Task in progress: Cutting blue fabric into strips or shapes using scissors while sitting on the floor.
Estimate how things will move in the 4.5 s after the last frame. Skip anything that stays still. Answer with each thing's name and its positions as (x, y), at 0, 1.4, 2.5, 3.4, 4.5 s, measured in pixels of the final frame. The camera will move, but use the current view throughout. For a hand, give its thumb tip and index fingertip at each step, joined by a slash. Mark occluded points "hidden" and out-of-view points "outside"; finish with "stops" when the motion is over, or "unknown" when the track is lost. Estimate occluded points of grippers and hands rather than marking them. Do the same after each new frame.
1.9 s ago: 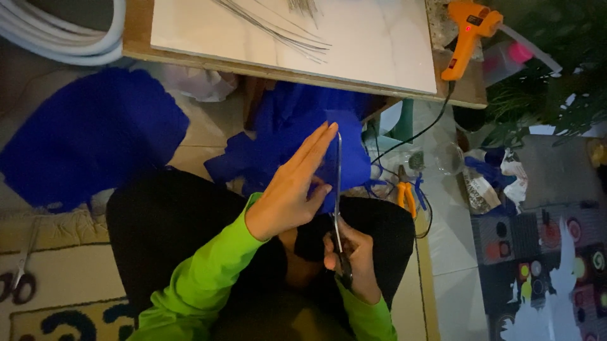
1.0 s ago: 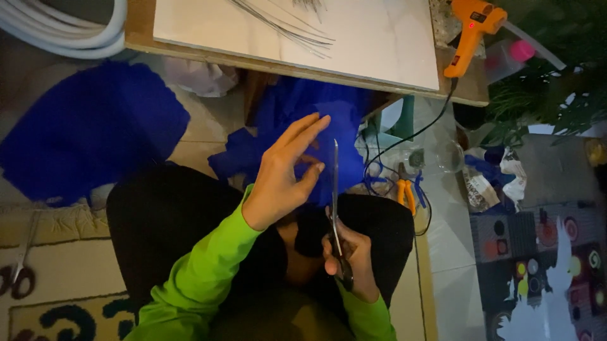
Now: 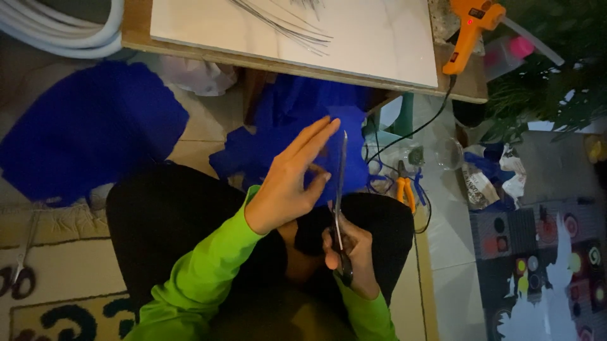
long blue fabric piece: (343, 153) (347, 151) (327, 141) (339, 148) (352, 144)
left hand: (323, 178)/(339, 124) (324, 186)/(343, 126) (315, 165)/(319, 110) (324, 176)/(336, 121) (335, 193)/(350, 133)
right hand: (316, 254)/(329, 201) (328, 260)/(330, 198) (310, 259)/(325, 208) (316, 256)/(327, 202) (328, 248)/(327, 213)

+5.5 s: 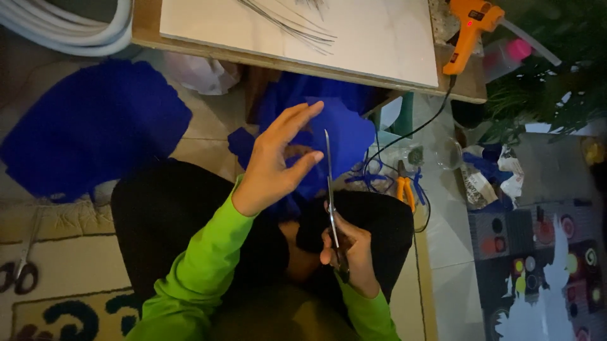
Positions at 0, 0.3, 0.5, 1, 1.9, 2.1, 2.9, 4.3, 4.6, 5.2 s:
black-handled scissors: (332, 210) (333, 211) (335, 209) (338, 207) (335, 208) (337, 209) stops
long blue fabric piece: (334, 142) (335, 145) (340, 147) (343, 147) (330, 144) (337, 150) (346, 148) (340, 147) stops
left hand: (318, 158)/(321, 107) (315, 169)/(328, 110) (319, 174)/(333, 115) (326, 176)/(339, 117) (322, 169)/(329, 111) (325, 175)/(336, 118) (334, 187)/(347, 125) (330, 173)/(341, 118) stops
right hand: (313, 251)/(325, 204) (314, 260)/(326, 201) (320, 255)/(327, 199) (317, 254)/(330, 200) (311, 251)/(326, 204) (320, 255)/(329, 202) (328, 250)/(329, 202) (324, 255)/(330, 199) (326, 255)/(329, 201) (319, 251)/(330, 204)

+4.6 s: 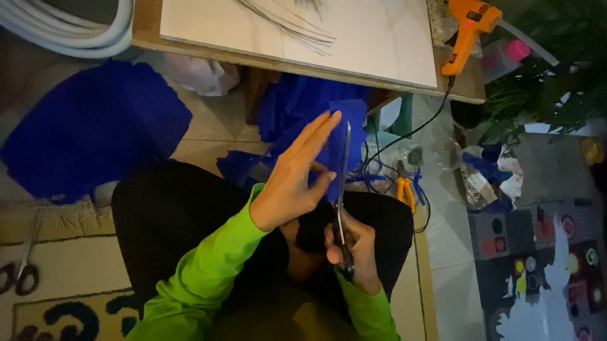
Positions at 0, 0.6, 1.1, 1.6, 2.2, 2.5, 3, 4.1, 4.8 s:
long blue fabric piece: (341, 147) (341, 147) (344, 148) (347, 149) (347, 149) (329, 148) (340, 154) (352, 152) (332, 148)
left hand: (329, 177)/(339, 116) (330, 178)/(340, 115) (329, 177)/(342, 120) (333, 178)/(343, 121) (340, 182)/(341, 110) (321, 161)/(325, 110) (329, 173)/(341, 119) (341, 181)/(351, 122) (330, 158)/(325, 105)
right hand: (326, 256)/(329, 201) (319, 252)/(330, 204) (327, 255)/(330, 199) (324, 252)/(333, 200) (321, 254)/(334, 202) (312, 257)/(328, 203) (319, 251)/(326, 205) (326, 256)/(330, 203) (317, 253)/(330, 203)

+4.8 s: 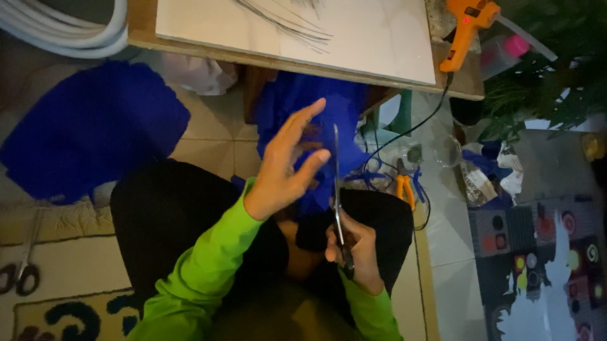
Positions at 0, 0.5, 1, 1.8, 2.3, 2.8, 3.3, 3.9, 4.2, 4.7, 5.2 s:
long blue fabric piece: (330, 147) (325, 146) (332, 145) (341, 147) (347, 147) (328, 142) (341, 144) (350, 145) (347, 143) (339, 142) (347, 146)
left hand: (328, 157)/(323, 103) (318, 164)/(324, 109) (324, 168)/(332, 113) (331, 180)/(341, 120) (342, 182)/(348, 123) (319, 165)/(324, 107) (331, 164)/(337, 111) (336, 177)/(346, 120) (335, 173)/(343, 116) (327, 159)/(333, 110) (334, 168)/(340, 117)
right hand: (317, 252)/(330, 202) (312, 253)/(328, 199) (314, 248)/(329, 199) (324, 247)/(330, 200) (327, 250)/(338, 197) (316, 254)/(329, 200) (322, 260)/(328, 204) (329, 257)/(329, 205) (322, 252)/(331, 201) (321, 261)/(329, 205) (329, 257)/(325, 214)

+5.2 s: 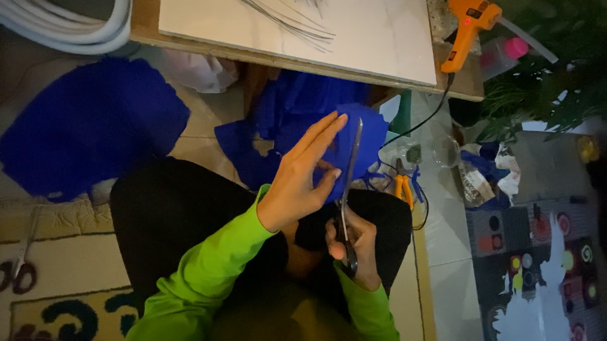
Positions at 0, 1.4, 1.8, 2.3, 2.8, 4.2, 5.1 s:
black-handled scissors: (343, 204) (335, 203) (331, 211) (333, 214) (372, 243) (344, 211) (345, 205)
long blue fabric piece: (351, 146) (328, 146) (321, 141) (301, 136) (293, 117) (334, 148) (338, 148)
left hand: (336, 167)/(345, 116) (321, 153)/(328, 103) (314, 155)/(316, 101) (293, 123)/(284, 78) (220, 88)/(205, 44) (328, 170)/(338, 120) (334, 176)/(345, 121)
right hand: (329, 256)/(326, 214) (315, 249)/(323, 203) (328, 227)/(321, 210) (325, 238)/(324, 208) (372, 250)/(361, 230) (338, 261)/(335, 204) (329, 254)/(336, 198)

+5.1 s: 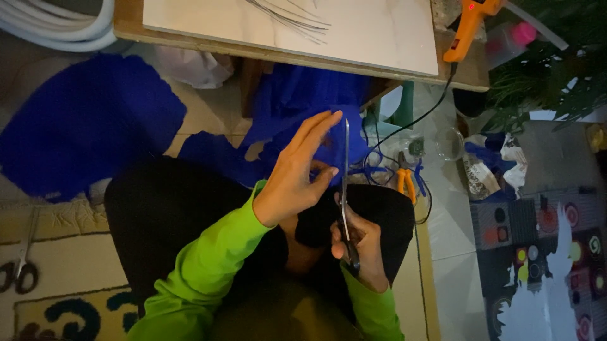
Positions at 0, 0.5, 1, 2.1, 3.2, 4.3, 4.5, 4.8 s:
long blue fabric piece: (334, 144) (339, 144) (333, 140) (337, 144) (326, 137) (329, 137) (327, 133) (331, 137)
left hand: (331, 173)/(340, 116) (333, 180)/(346, 121) (330, 172)/(341, 114) (330, 172)/(339, 115) (324, 154)/(324, 104) (320, 155)/(324, 98) (314, 149)/(321, 94) (318, 157)/(328, 101)
right hand: (328, 253)/(335, 194) (334, 246)/(334, 196) (325, 246)/(336, 195) (326, 250)/(333, 197) (343, 214)/(327, 214) (325, 265)/(324, 209) (326, 260)/(324, 207) (324, 260)/(325, 202)

